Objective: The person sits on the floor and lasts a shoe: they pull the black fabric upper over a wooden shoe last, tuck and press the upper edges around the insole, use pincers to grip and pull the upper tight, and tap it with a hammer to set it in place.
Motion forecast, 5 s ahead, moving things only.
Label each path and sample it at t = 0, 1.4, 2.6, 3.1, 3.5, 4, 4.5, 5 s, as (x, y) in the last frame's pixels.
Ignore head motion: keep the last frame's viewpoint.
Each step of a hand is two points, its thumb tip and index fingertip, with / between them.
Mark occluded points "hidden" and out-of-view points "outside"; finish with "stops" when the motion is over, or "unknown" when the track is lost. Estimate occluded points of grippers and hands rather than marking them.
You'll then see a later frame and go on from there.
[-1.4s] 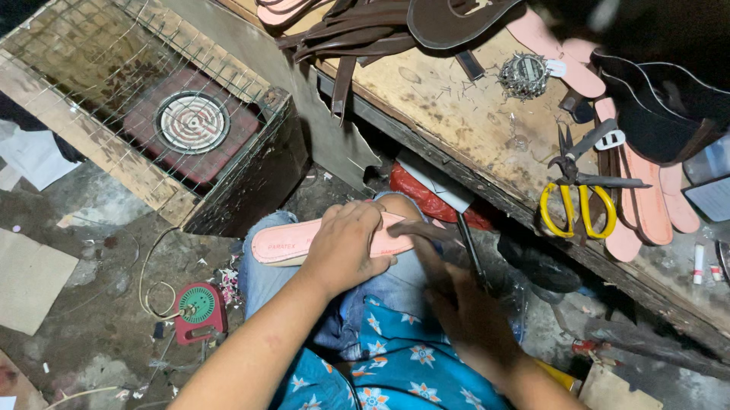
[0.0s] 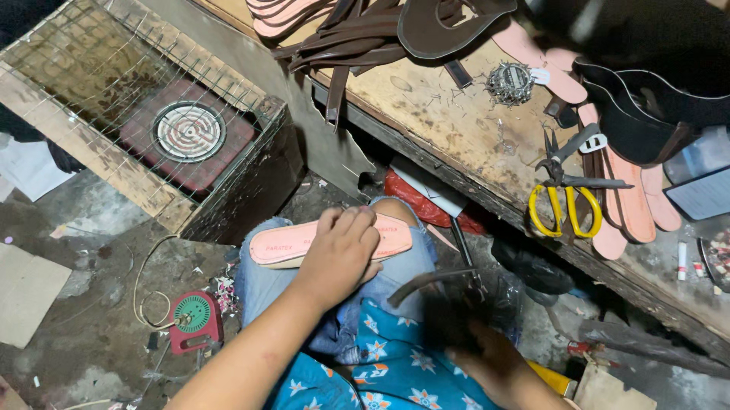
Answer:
wooden shoe last with pink insole: (314, 243) (323, 235) (323, 289) (324, 292) (325, 291) (310, 296) (329, 315) (301, 269)
cobbler's hammer with wooden handle: (445, 310) (434, 257) (433, 311) (435, 316) (432, 316) (430, 322) hidden hidden
left hand: (377, 270)/(373, 238) (370, 260)/(375, 243) (325, 253)/(325, 220) (323, 253)/(325, 222) (318, 256)/(320, 221) (299, 274)/(306, 237) (358, 323)/(358, 258) (281, 340)/(268, 281)
right hand: (454, 359)/(459, 332) (431, 289)/(440, 289) (444, 331)/(436, 313) (448, 335)/(447, 321) (452, 343)/(455, 334) (496, 278)/(505, 280) (376, 312)/(369, 283) (359, 218)/(346, 205)

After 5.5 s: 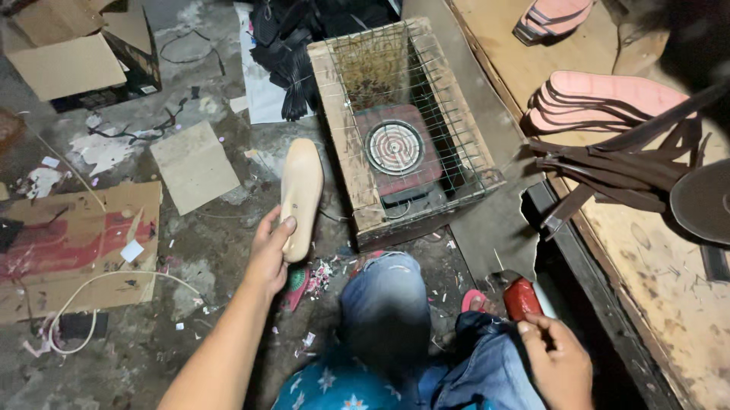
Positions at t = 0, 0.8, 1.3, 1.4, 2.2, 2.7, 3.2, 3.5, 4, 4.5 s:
wooden shoe last with pink insole: (300, 199) (379, 157) (379, 159) (378, 157) (368, 151) (308, 259) (425, 308) (443, 345) (386, 308) (398, 334)
left hand: (294, 220)/(286, 206) (364, 181)/(367, 170) (364, 182)/(364, 171) (366, 176)/(367, 168) (353, 176)/(352, 164) (322, 311)/(319, 269) (397, 364)/(416, 296) (388, 317)/(430, 291) (352, 261)/(389, 268) (395, 273)/(425, 304)
right hand: (525, 329)/(530, 320) (524, 333)/(530, 327) (522, 333)/(530, 326) (523, 333)/(531, 328) (522, 329)/(530, 324) (413, 365)/(424, 309) (434, 393)/(420, 337) (463, 373)/(416, 369) (439, 380)/(413, 357) (438, 404)/(459, 336)

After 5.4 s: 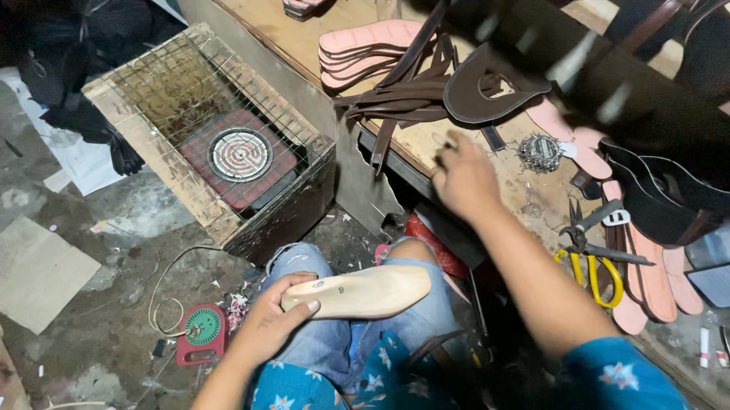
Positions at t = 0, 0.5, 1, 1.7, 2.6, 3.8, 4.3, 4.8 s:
black shoe upper with brown lining: (488, 89) (507, 73) (369, 245) (358, 254) (397, 215) (472, 84) stops
black shoe upper with brown lining: hidden hidden hidden hidden hidden (650, 173) (593, 164) (378, 223)
left hand: (314, 305)/(315, 284) (298, 298)/(302, 271) (305, 273)/(284, 220) (259, 264)/(295, 271) (303, 279)/(296, 245) (296, 307)/(290, 284) (297, 300)/(275, 267) (346, 297)/(353, 265)
right hand: (434, 175)/(438, 157) (498, 138)/(502, 111) (442, 249)/(427, 213) (425, 268)/(411, 249) (455, 187)/(447, 178) (678, 177)/(692, 156) (627, 212)/(633, 207) (419, 285)/(408, 263)

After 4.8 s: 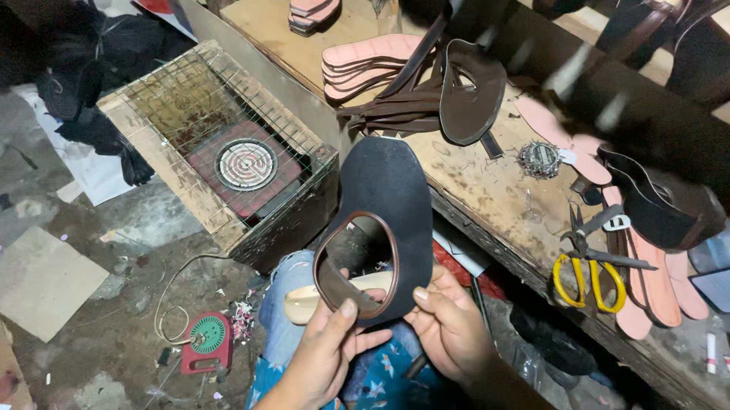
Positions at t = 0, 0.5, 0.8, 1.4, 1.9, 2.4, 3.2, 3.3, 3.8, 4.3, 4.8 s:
black shoe upper with brown lining: (379, 228) (369, 244) (324, 246) (309, 240) (274, 235) (320, 259) (432, 288) (432, 290) (426, 288) (312, 280) (297, 276)
left hand: (348, 300)/(355, 269) (326, 315)/(311, 263) (299, 320)/(267, 265) (271, 309)/(254, 269) (224, 298)/(263, 279) (300, 353)/(288, 294) (389, 389)/(397, 365) (387, 394)/(386, 374) (387, 390)/(388, 363) (227, 267)/(202, 224) (233, 239)/(234, 209)
right hand: (420, 288)/(409, 267) (452, 258)/(442, 240) (419, 302)/(414, 298) (405, 328)/(405, 324) (405, 327)/(406, 321) (422, 295)/(417, 269) (496, 216)/(488, 213) (495, 211)/(487, 210) (489, 214)/(481, 214) (401, 348)/(400, 337) (337, 370)/(341, 367)

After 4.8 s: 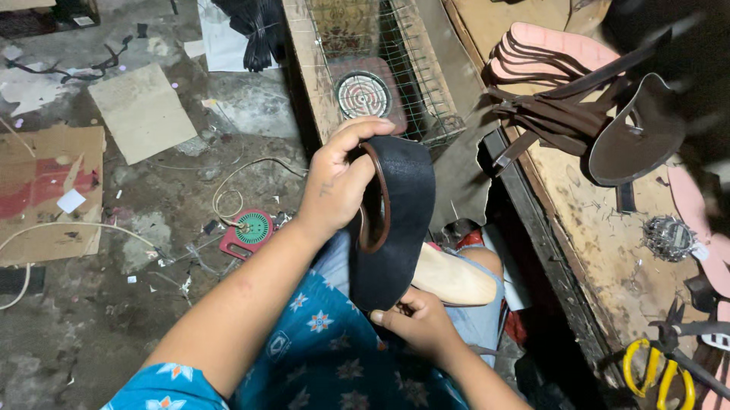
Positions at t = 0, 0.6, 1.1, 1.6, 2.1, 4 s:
black shoe upper with brown lining: (395, 222) (384, 224) (398, 232) (396, 234) (406, 215) (356, 110)
left hand: (371, 160)/(387, 133) (354, 152)/(352, 134) (349, 171)/(357, 180) (343, 180)/(352, 183) (335, 211)/(340, 165) (325, 119)/(329, 120)
right hand: (377, 319)/(381, 318) (399, 299)/(391, 290) (497, 246)/(484, 231) (494, 247)/(477, 232) (474, 260)/(482, 232) unknown

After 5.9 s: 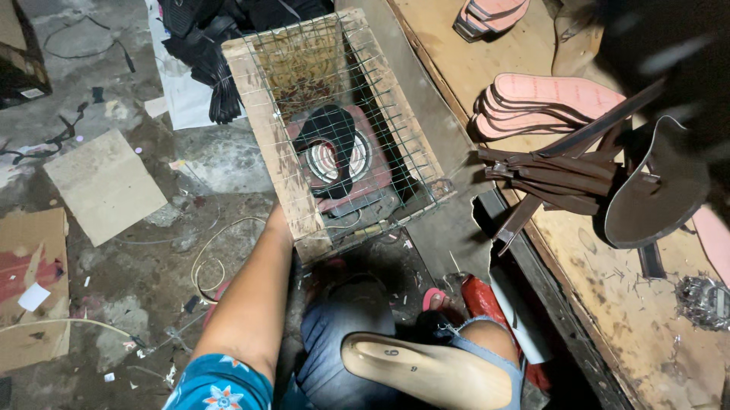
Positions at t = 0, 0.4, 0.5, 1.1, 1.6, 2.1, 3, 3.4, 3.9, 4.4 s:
wooden shoe last with pink insole: (427, 369) (427, 369) (427, 369) (427, 369) (427, 369) (422, 368) (464, 392) (462, 389) stops
black shoe upper with brown lining: (327, 146) (328, 151) (272, 186) (414, 378) (445, 379) (437, 384) (469, 404) stops
left hand: (314, 167)/(323, 159) (294, 177)/(303, 172) (251, 197)/(268, 197) (304, 394)/(328, 338) (361, 371)/(364, 327) (360, 353)/(342, 324) (381, 361)/(388, 355) (389, 360)/(392, 358) (378, 355)/(382, 355) (381, 353)/(379, 362)

